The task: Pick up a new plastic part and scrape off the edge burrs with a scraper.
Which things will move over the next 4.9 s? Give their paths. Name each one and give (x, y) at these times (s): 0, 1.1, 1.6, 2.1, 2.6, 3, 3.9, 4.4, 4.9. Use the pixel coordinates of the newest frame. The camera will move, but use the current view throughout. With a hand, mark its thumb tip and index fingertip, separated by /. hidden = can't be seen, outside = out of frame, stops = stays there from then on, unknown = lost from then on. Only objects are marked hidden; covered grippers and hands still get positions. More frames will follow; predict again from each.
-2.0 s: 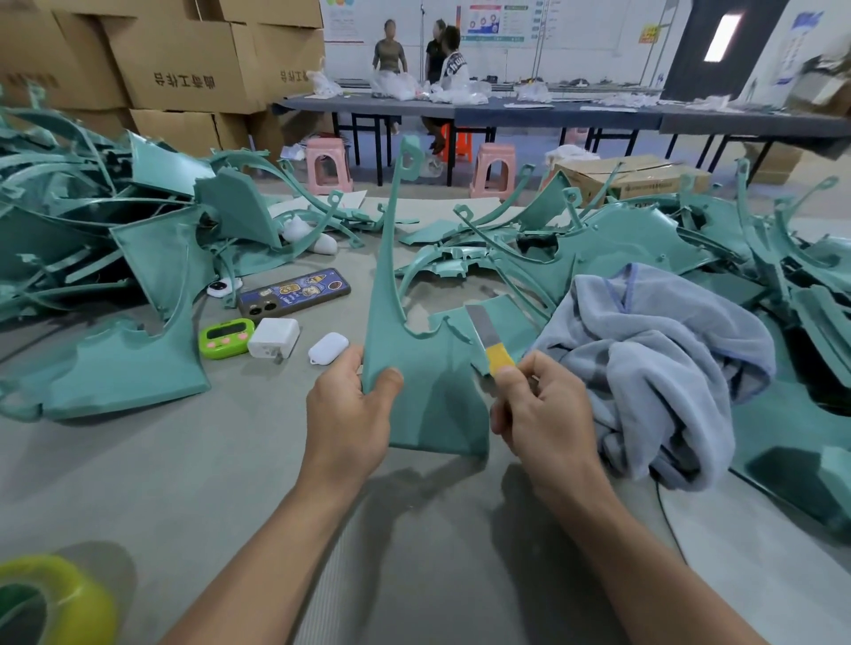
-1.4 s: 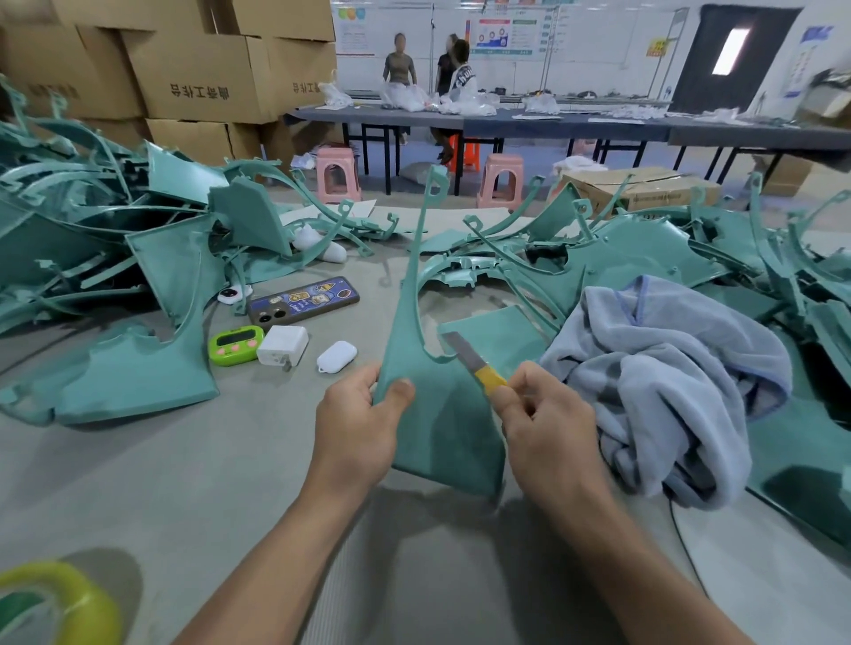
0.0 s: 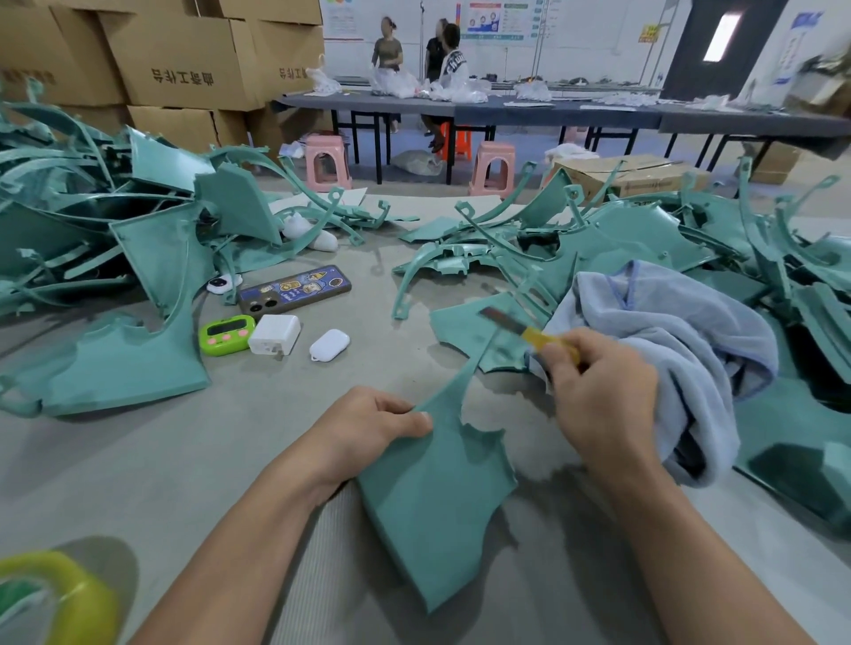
teal plastic part with curved arm: (436, 485) (422, 412) (409, 370) (409, 367) (392, 356) (404, 356) (398, 369) (408, 387) (405, 391)
yellow-handled scraper: (529, 334) (464, 369) (472, 359) (553, 334) (573, 324) (490, 339) (467, 357) (491, 357) (555, 325)
left hand: (433, 424)/(441, 433) (418, 395)/(423, 373) (397, 391)/(412, 349) (368, 395)/(397, 350) (361, 383)/(383, 340) (357, 388)/(386, 339) (397, 392)/(390, 372) (404, 404)/(408, 377) (389, 410)/(400, 390)
right hand: (550, 342)/(551, 365) (465, 387)/(456, 386) (476, 377)/(468, 393) (558, 336)/(552, 373) (568, 340)/(556, 370) (496, 356)/(509, 390) (477, 377)/(497, 398) (512, 361)/(531, 384) (557, 334)/(567, 373)

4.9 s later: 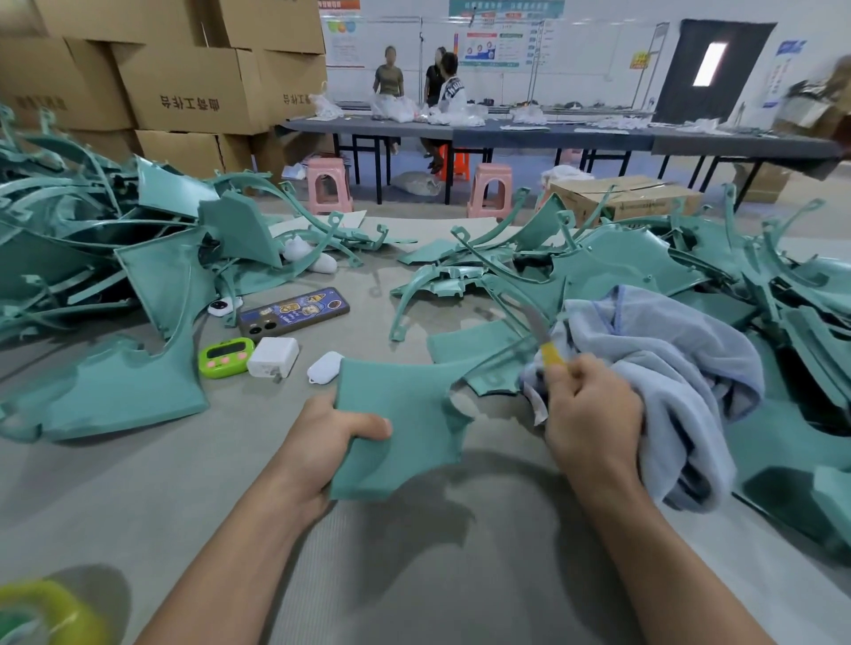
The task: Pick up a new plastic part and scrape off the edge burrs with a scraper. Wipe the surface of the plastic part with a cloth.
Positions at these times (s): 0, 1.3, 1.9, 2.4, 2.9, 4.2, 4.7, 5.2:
teal plastic part with curved arm: (402, 415) (367, 334) (400, 347) (324, 319) (365, 350) (407, 373) (402, 341) (396, 368)
yellow-handled scraper: (548, 350) (476, 369) (429, 402) (448, 440) stops
blue-grey cloth: (665, 379) (665, 379) (665, 379) (665, 379) (657, 372) (556, 391) (524, 401) (546, 396)
left hand: (386, 434)/(397, 414) (319, 385)/(338, 328) (352, 395)/(373, 350) (303, 352)/(294, 322) (357, 385)/(356, 362) (388, 400)/(391, 370) (395, 435)/(422, 383) (394, 431)/(407, 376)
right hand: (551, 358)/(561, 396) (483, 388)/(468, 398) (453, 416)/(455, 438) (513, 382)/(515, 393) (609, 332)/(584, 339) (521, 337)/(529, 346) (411, 377)/(401, 378) (459, 341)/(444, 330)

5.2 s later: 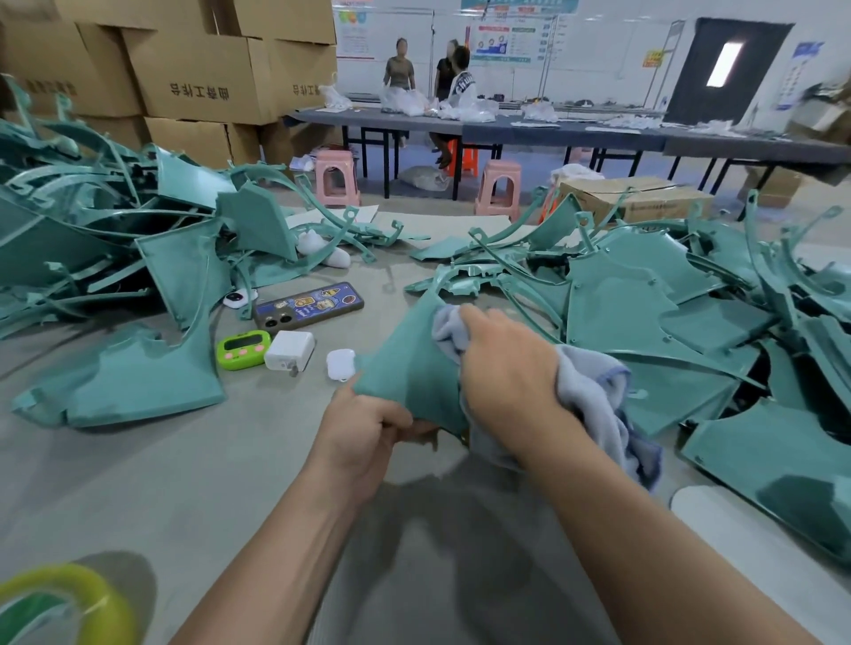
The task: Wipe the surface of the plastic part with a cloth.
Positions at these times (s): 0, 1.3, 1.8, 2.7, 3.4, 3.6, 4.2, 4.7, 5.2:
teal plastic part with curved arm: (415, 366) (364, 343) (390, 342) (399, 354) (427, 401) (421, 398) (392, 374) (356, 368) (355, 375)
blue-grey cloth: (572, 399) (627, 395) (582, 399) (594, 396) (610, 424) (603, 419) (581, 407) (607, 427) (602, 411)
teal plastic part with curved arm: (511, 353) (511, 353) (511, 353) (511, 353) (511, 353) (511, 353) (511, 353) (511, 353) (533, 299)
left hand: (413, 428)/(426, 374) (342, 377)/(338, 352) (385, 387)/(370, 339) (330, 392)/(347, 376) (427, 391)/(435, 363) (413, 376)/(433, 368) (344, 367)/(341, 345) (313, 366)/(302, 349) (313, 364)/(308, 351)
right hand: (477, 340)/(462, 328) (615, 333)/(608, 338) (566, 311)/(556, 333) (649, 332)/(651, 333) (459, 373)/(442, 369) (445, 389)/(427, 383) (585, 385)/(584, 374) (553, 426)/(542, 408) (575, 374)/(589, 367)

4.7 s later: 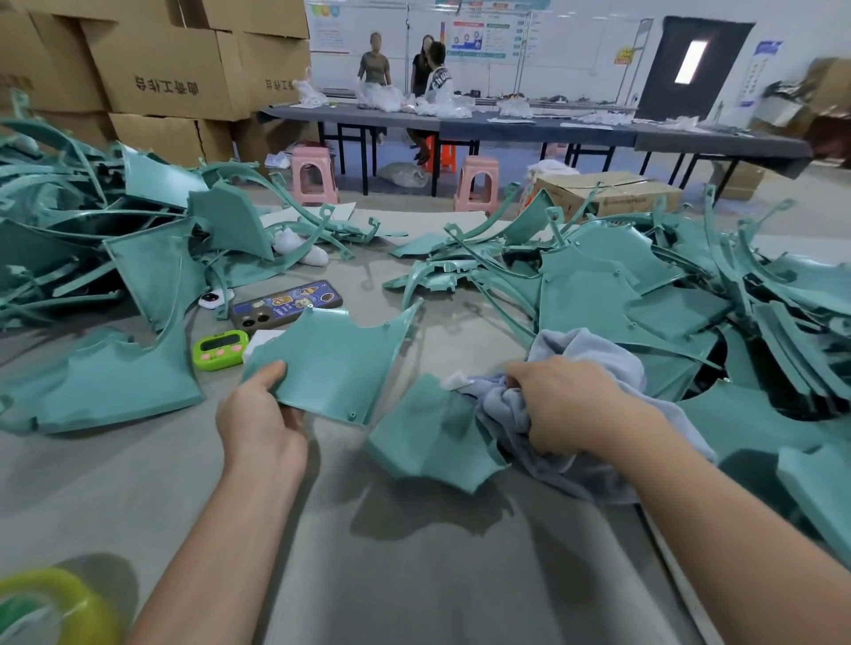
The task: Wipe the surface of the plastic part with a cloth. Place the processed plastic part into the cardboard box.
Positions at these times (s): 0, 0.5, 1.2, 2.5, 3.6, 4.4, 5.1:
teal plastic part with curved arm: (335, 364) (334, 371) (356, 380) (268, 341) (686, 530) outside hidden
teal plastic part with curved arm: (436, 436) (504, 292) (467, 347) stops
left hand: (292, 364)/(281, 347) (292, 362)/(286, 349) (331, 354)/(341, 347) (195, 312)/(186, 307) (647, 458)/(662, 438) outside (746, 519)/(719, 568)
right hand: (527, 413)/(517, 397) (547, 363)/(560, 356) (418, 386)/(436, 405) (418, 402)/(384, 366) outside outside (755, 582)/(756, 598)

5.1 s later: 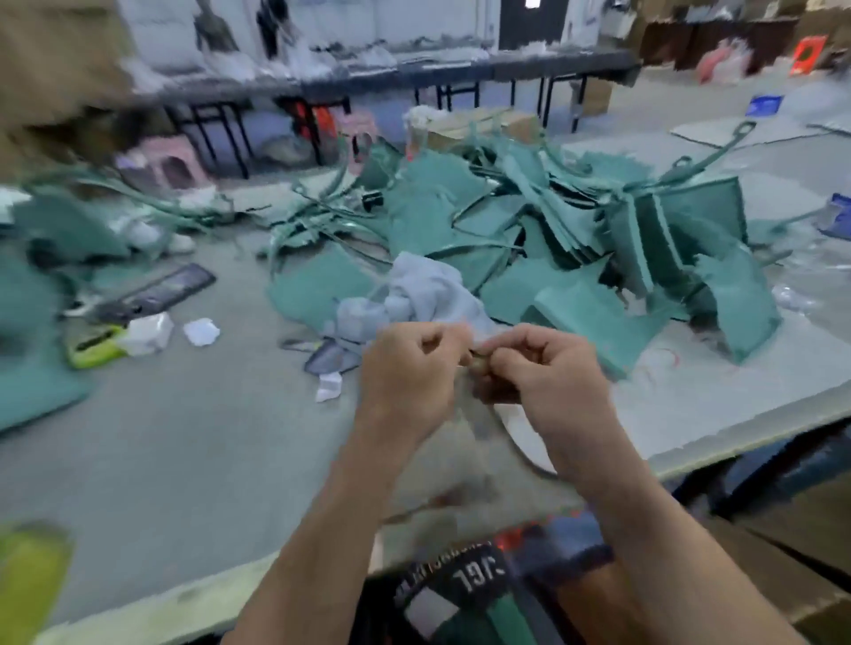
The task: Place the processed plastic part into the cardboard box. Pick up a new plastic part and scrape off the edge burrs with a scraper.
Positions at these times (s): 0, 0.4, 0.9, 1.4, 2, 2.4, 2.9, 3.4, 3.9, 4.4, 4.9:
yellow-handled scraper: (303, 346) (303, 346) (303, 346) (303, 346) (303, 346) (306, 343) (313, 286) (328, 274) (332, 268) (320, 269) (335, 261)
teal plastic part with curved arm: (319, 286) (319, 286) (292, 272) (245, 304) (152, 297) (174, 284) (213, 295) (247, 305) (232, 302) (214, 306) (222, 325)
left hand: (465, 322)/(467, 360) (263, 349)/(268, 332) (263, 306)/(216, 278) (224, 312)/(210, 290) (125, 312)/(128, 316) (164, 309)/(162, 341) (201, 319)/(205, 315) (233, 329)/(232, 300) (224, 324)/(220, 292) (209, 315)/(209, 287) (201, 320)/(195, 310)
right hand: (493, 364)/(476, 365) (317, 287)/(301, 276) (326, 256)/(324, 250) (263, 262)/(244, 269) (404, 292)/(368, 289) (309, 355)/(322, 347) (319, 303)/(323, 308) (339, 285)/(337, 305) (344, 284)/(348, 303) (331, 288)/(330, 306) (346, 280)/(349, 301)

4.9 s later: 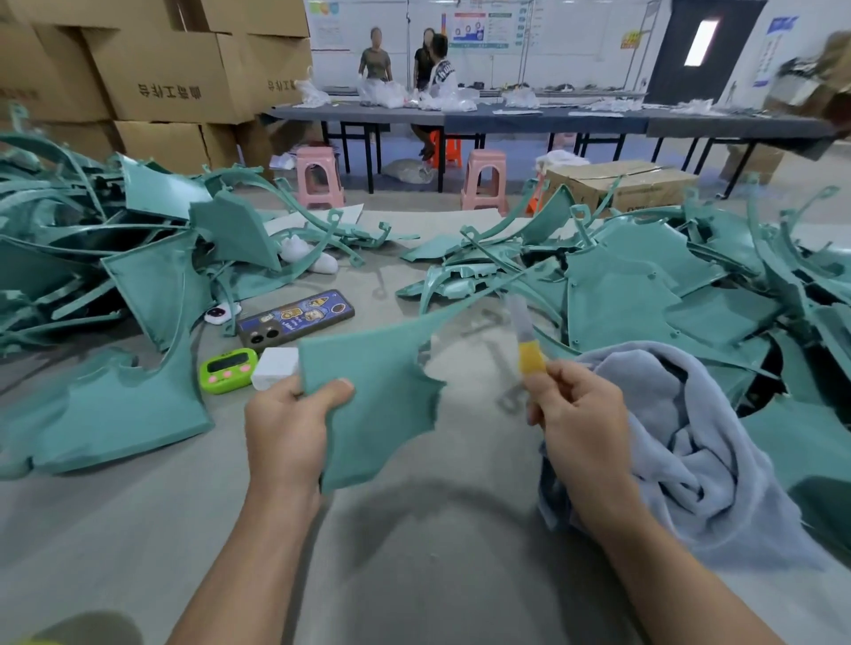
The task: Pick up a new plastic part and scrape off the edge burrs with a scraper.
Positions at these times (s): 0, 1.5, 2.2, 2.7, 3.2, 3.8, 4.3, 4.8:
yellow-handled scraper: (528, 347) (565, 349) (480, 397) (485, 423) (486, 400) (493, 383) (490, 383) (473, 392)
teal plastic part with curved arm: (372, 396) (384, 426) (397, 426) (383, 429) (386, 413) (391, 411) (388, 409) (389, 396)
left hand: (352, 386)/(347, 370) (364, 408)/(376, 398) (367, 386)/(387, 397) (361, 392)/(379, 399) (356, 385)/(369, 395) (362, 387)/(373, 396) (359, 389)/(369, 396) (356, 393)/(364, 400)
right hand: (535, 374)/(536, 406) (579, 364)/(574, 388) (502, 409)/(499, 420) (506, 426)/(487, 428) (506, 412)/(489, 405) (507, 404)/(502, 421) (503, 410)/(506, 438) (490, 414)/(488, 437)

